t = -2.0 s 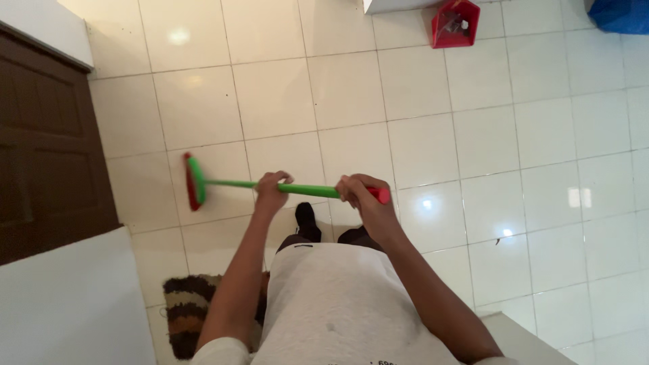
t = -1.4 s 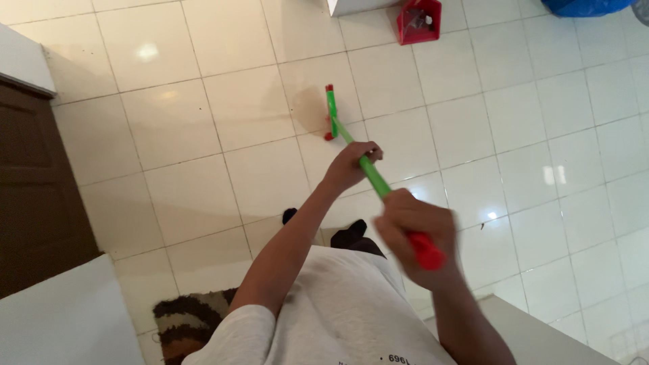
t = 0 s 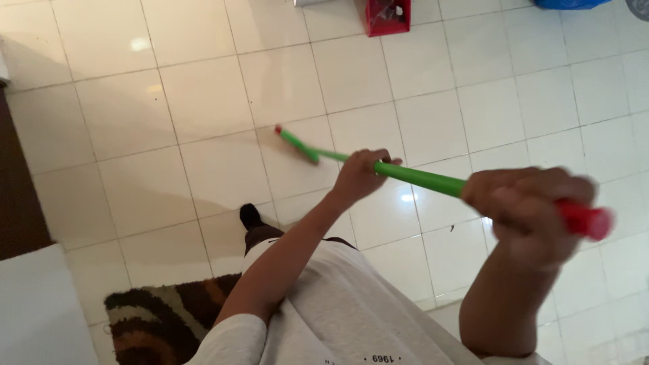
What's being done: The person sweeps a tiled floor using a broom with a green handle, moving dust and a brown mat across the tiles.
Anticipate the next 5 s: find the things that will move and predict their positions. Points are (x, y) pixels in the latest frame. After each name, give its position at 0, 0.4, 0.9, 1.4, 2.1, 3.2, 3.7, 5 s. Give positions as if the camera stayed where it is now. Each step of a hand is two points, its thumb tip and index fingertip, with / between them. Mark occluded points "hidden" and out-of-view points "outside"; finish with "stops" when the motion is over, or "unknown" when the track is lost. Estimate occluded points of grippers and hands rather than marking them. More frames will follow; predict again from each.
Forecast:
green-handled broom with red bristles: (383, 168) (376, 175) (337, 129) (183, 115) (257, 60) (277, 54) (320, 2) outside
left hand: (397, 160)/(385, 167) (384, 172)/(387, 171) (353, 140)/(354, 134) (201, 126)/(205, 124) (299, 85)/(301, 90) (310, 76)/(304, 92) (352, 41)/(341, 57) outside
right hand: (512, 191)/(513, 200) (438, 182)/(431, 181) (407, 172)/(425, 196) (249, 69)/(241, 85) (200, 59)/(215, 69) (279, 11)/(278, 27) outside outside

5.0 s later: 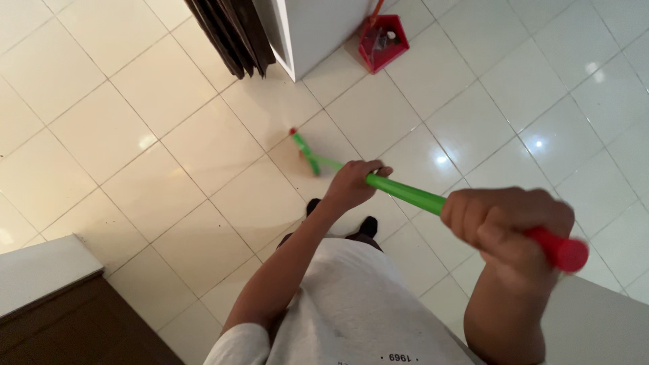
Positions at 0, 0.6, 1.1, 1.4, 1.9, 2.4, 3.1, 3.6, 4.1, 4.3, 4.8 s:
green-handled broom with red bristles: (373, 179) (274, 158) (378, 131) (383, 152) (426, 173) (534, 168) (468, 205) (528, 197) (452, 248) (412, 270) (487, 304)
left hand: (386, 173)/(381, 177) (276, 155)/(280, 156) (387, 131)/(387, 136) (376, 159)/(386, 157) (410, 177)/(423, 172) (506, 162)/(507, 163) (443, 202)/(451, 196) (511, 182)/(514, 183) (443, 234)/(441, 228) (398, 249)/(399, 245) (472, 254)/(474, 253)
right hand: (489, 228)/(497, 237) (324, 143)/(325, 162) (429, 158)/(420, 167) (566, 147)/(525, 171) (532, 155)/(544, 188) outside (581, 178)/(600, 205) outside (606, 201)/(620, 229) (509, 234)/(526, 257) outside

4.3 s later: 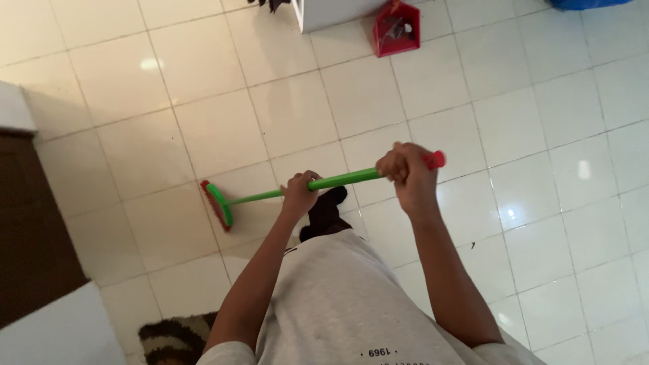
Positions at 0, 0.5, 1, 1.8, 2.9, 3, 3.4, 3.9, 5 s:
green-handled broom with red bristles: (314, 186) (363, 218) (372, 237) (483, 211) (504, 209) (515, 207) (533, 229) (426, 256) (462, 303)
left hand: (318, 183)/(320, 180) (379, 195)/(381, 195) (375, 223)/(379, 220) (463, 191)/(468, 193) (476, 184)/(481, 184) (487, 184)/(493, 182) (502, 204)/(509, 201) (399, 237)/(401, 230) (434, 267)/(434, 266)
right hand: (405, 144)/(412, 172) (410, 270)/(410, 293) (524, 247)/(526, 286) (580, 249)/(584, 265) (626, 236)/(625, 254) (618, 251)/(614, 263) outside (512, 234)/(533, 254) (575, 319)/(582, 334)

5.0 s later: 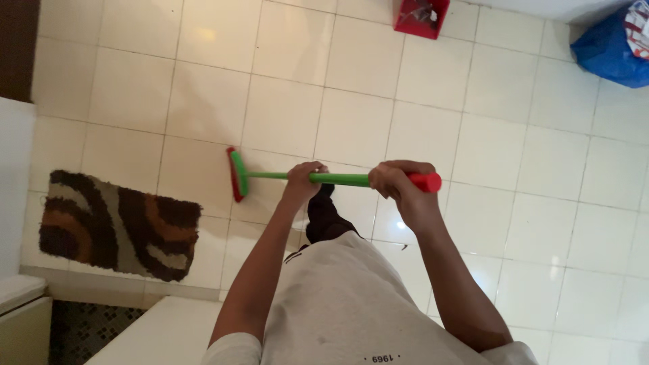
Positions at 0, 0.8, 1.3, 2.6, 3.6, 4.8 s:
green-handled broom with red bristles: (315, 177) (371, 206) (451, 190) (533, 182) (439, 193) (536, 172)
left hand: (322, 170)/(324, 172) (373, 195)/(374, 198) (444, 176)/(445, 179) (514, 169)/(502, 180) (423, 191)/(415, 193) (514, 160)/(508, 167)
right hand: (385, 170)/(385, 189) (508, 187)/(509, 215) (580, 190)/(592, 221) (643, 197)/(644, 213) (547, 153)/(567, 175) (632, 186)/(626, 187)

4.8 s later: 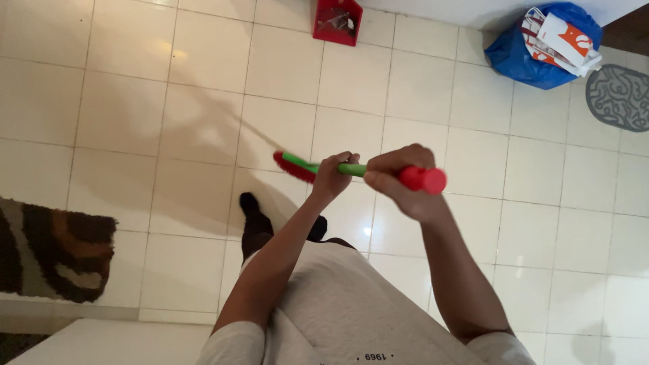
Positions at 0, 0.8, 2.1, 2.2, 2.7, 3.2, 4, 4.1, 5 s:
green-handled broom with red bristles: (345, 167) (246, 139) (243, 127) (259, 118) (340, 97) (359, 104) (328, 40) (309, 45) outside
left hand: (356, 158)/(355, 165) (268, 148)/(270, 152) (268, 139)/(269, 141) (284, 131)/(286, 131) (360, 106)/(354, 119) (369, 109)/(365, 118) (347, 73)/(340, 76) (321, 74)/(321, 73) (336, 30)/(340, 33)
right hand: (371, 175)/(371, 177) (313, 69)/(319, 97) (286, 59)/(294, 91) (287, 68)/(289, 95) (412, 67)/(417, 84) (386, 89)/(394, 103) outside/(439, 5) outside outside

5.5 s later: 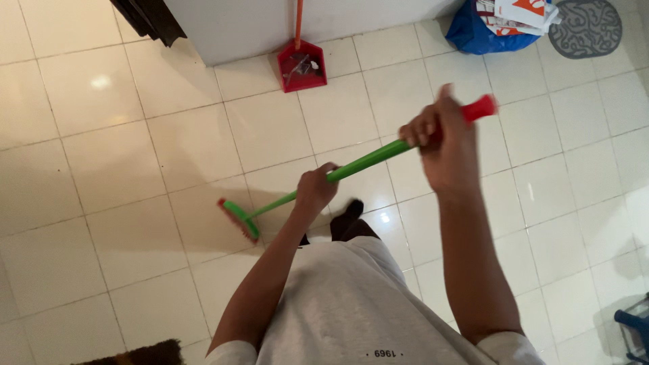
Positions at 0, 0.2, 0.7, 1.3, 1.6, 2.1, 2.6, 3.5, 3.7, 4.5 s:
green-handled broom with red bristles: (334, 175) (324, 175) (386, 105) (412, 51) (441, 69) (403, 67) (437, 79) (383, 76) (315, 112) (297, 77)
left hand: (338, 175)/(339, 170) (326, 175)/(325, 173) (384, 105)/(384, 110) (401, 54)/(401, 62) (436, 76)/(429, 94) (391, 65)/(381, 83) (430, 86)/(424, 103) (377, 88)/(372, 88) (311, 122)/(311, 119) (309, 99)/(314, 99)
right hand: (447, 90)/(441, 126) (396, 95)/(406, 124) (446, 56)/(454, 72) (485, 55)/(512, 51) (536, 4)/(530, 5) (462, 75)/(479, 69) (521, 19)/(516, 22) outside/(532, 16) (388, 38)/(406, 51) (350, 77)/(373, 81)

